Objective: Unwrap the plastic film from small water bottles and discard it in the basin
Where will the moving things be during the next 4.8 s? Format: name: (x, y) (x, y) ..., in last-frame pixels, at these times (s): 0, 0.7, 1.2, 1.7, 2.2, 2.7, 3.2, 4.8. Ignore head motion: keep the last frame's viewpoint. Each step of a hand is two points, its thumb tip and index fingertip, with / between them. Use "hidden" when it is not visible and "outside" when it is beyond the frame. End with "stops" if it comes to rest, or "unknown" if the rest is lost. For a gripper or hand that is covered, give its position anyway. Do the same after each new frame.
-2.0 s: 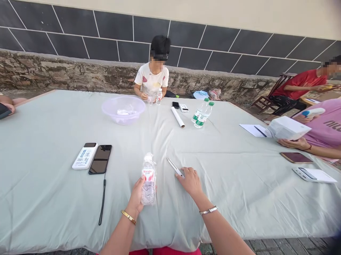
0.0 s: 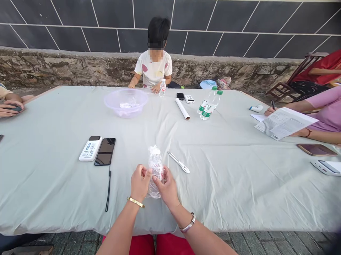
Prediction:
small water bottle with red label: (155, 174) (157, 179) (153, 179) (149, 177) (143, 171) (137, 167) (134, 156) (147, 173)
clear plastic film: (155, 171) (157, 177) (153, 177) (151, 176) (148, 168) (141, 166) (141, 156) (152, 177)
left hand: (152, 168)/(149, 172) (151, 168)/(152, 173) (153, 173)/(154, 171) (148, 173)/(147, 170) (144, 171)/(137, 165) (135, 165)/(133, 162) (141, 164)/(129, 155) (140, 165)/(142, 166)
right hand: (153, 175)/(159, 165) (161, 171)/(156, 168) (160, 170)/(153, 166) (163, 162)/(162, 168) (161, 162)/(160, 166) (154, 169)/(157, 177) (151, 169)/(152, 175) (147, 177)/(149, 168)

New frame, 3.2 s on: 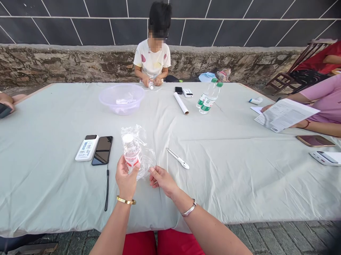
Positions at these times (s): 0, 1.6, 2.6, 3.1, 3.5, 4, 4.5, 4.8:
small water bottle with red label: (132, 154) (146, 170) (146, 167) (145, 167) (143, 167) (142, 166) stops
clear plastic film: (139, 154) (152, 174) (151, 177) (150, 175) (150, 176) (148, 176) (149, 175) (143, 175)
left hand: (139, 162)/(126, 153) (139, 163)/(140, 163) (139, 163)/(135, 173) (141, 175)/(135, 179) (140, 178)/(134, 178) (139, 177)/(132, 182) (131, 189)/(125, 192) (117, 170)/(114, 167)
right hand: (149, 166)/(151, 172) (146, 174)/(148, 166) (143, 167)/(154, 155) (144, 164)/(151, 154) (138, 164)/(147, 151) (136, 161)/(145, 149) (138, 162)/(146, 149) (139, 162)/(146, 148)

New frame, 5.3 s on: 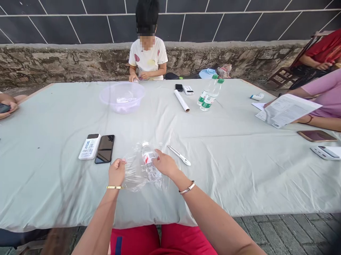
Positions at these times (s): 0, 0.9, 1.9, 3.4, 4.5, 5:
small water bottle with red label: (150, 161) (173, 164) (167, 135) stops
clear plastic film: (140, 168) (134, 172) (151, 186) (157, 182) (148, 165) (129, 153)
left hand: (124, 159)/(126, 165) (107, 166)/(106, 171) (126, 169)/(125, 176) (145, 187)/(148, 188) (144, 154)/(146, 163) (133, 139)/(130, 140)
right hand: (151, 158)/(153, 150) (174, 164)/(172, 160) (162, 140)/(170, 131) (178, 174)/(174, 181) (152, 161)/(150, 157) (168, 145)/(174, 134)

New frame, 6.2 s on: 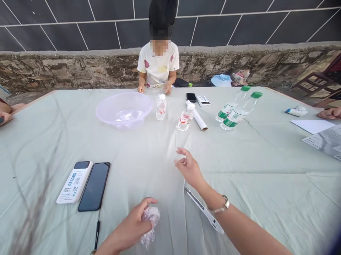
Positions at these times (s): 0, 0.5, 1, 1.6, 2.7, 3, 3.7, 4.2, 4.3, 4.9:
clear plastic film: (150, 224) (119, 107) (115, 113) (115, 113) hidden hidden hidden hidden hidden hidden
white utility knife: (205, 211) (205, 211) (205, 211) (205, 211) (205, 211) (205, 211) (197, 207) outside outside (201, 199)
small water bottle with red label: (161, 107) (161, 107) (161, 107) (161, 107) outside (153, 252) (146, 240) (139, 237) (137, 235) (150, 245)
clear plastic film: (161, 107) (161, 107) (161, 107) (161, 107) outside (160, 241) (153, 229) (141, 224) (139, 221) (152, 228)
left hand: (152, 216)/(155, 197) (116, 106)/(118, 110) (152, 197)/(150, 199) unknown
right hand: (176, 159)/(177, 148) (175, 221)/(168, 205) (171, 228)/(163, 221) (158, 129)/(162, 127) unknown

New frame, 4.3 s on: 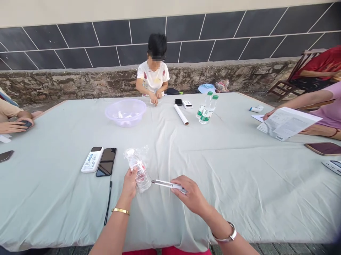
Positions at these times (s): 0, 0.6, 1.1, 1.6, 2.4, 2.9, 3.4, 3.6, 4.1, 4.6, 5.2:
white utility knife: (169, 185) (179, 162) (183, 163) stops
small water bottle with red label: (139, 171) (146, 174) (144, 177) (141, 179) (138, 179) (139, 180) (140, 179) (140, 179) (141, 179) (142, 178) (150, 178)
clear plastic film: (140, 168) (147, 172) (145, 175) (147, 181) (152, 187) (152, 186) (151, 187) (150, 187) (149, 186) (149, 187) (146, 193)
left hand: (137, 167)/(140, 167) (145, 167)/(148, 170) (141, 169)/(146, 172) (132, 168)/(141, 170) (134, 171)/(142, 173) (140, 175)/(137, 175) unknown
right hand: (171, 186)/(167, 185) (181, 166)/(181, 160) (157, 174)/(160, 183) (165, 169)/(166, 178) (174, 176)/(176, 182) (174, 176)/(177, 182) (172, 177)/(172, 169) (170, 179)/(168, 171) (162, 177)/(160, 173) (141, 181)/(149, 167) (151, 180)/(151, 167)

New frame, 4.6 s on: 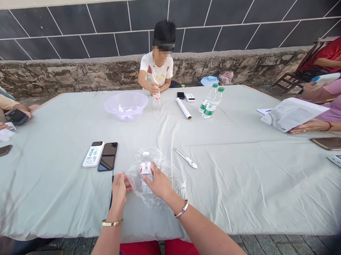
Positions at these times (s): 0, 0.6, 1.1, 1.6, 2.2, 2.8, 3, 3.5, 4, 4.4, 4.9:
small water bottle with red label: (146, 172) (155, 173) (174, 132) (174, 131) (174, 129) (174, 129) (174, 129) (174, 129) (174, 129) (176, 120) (177, 105)
clear plastic film: (152, 181) (149, 187) (152, 185) (156, 184) (138, 201) (141, 170) (147, 185) (148, 167) (131, 151) (125, 105) (131, 108)
left hand: (126, 170)/(127, 173) (127, 172)/(125, 176) (130, 173)/(128, 177) (133, 172)/(131, 171) (117, 165)/(114, 160) (122, 159)/(120, 158) (144, 161)/(143, 165) (149, 158)/(146, 160) (131, 142)/(127, 139) (129, 104)/(127, 104) (131, 109)/(128, 109)
right hand: (145, 175)/(152, 161) (155, 175)/(154, 162) (169, 138)/(177, 129) unknown

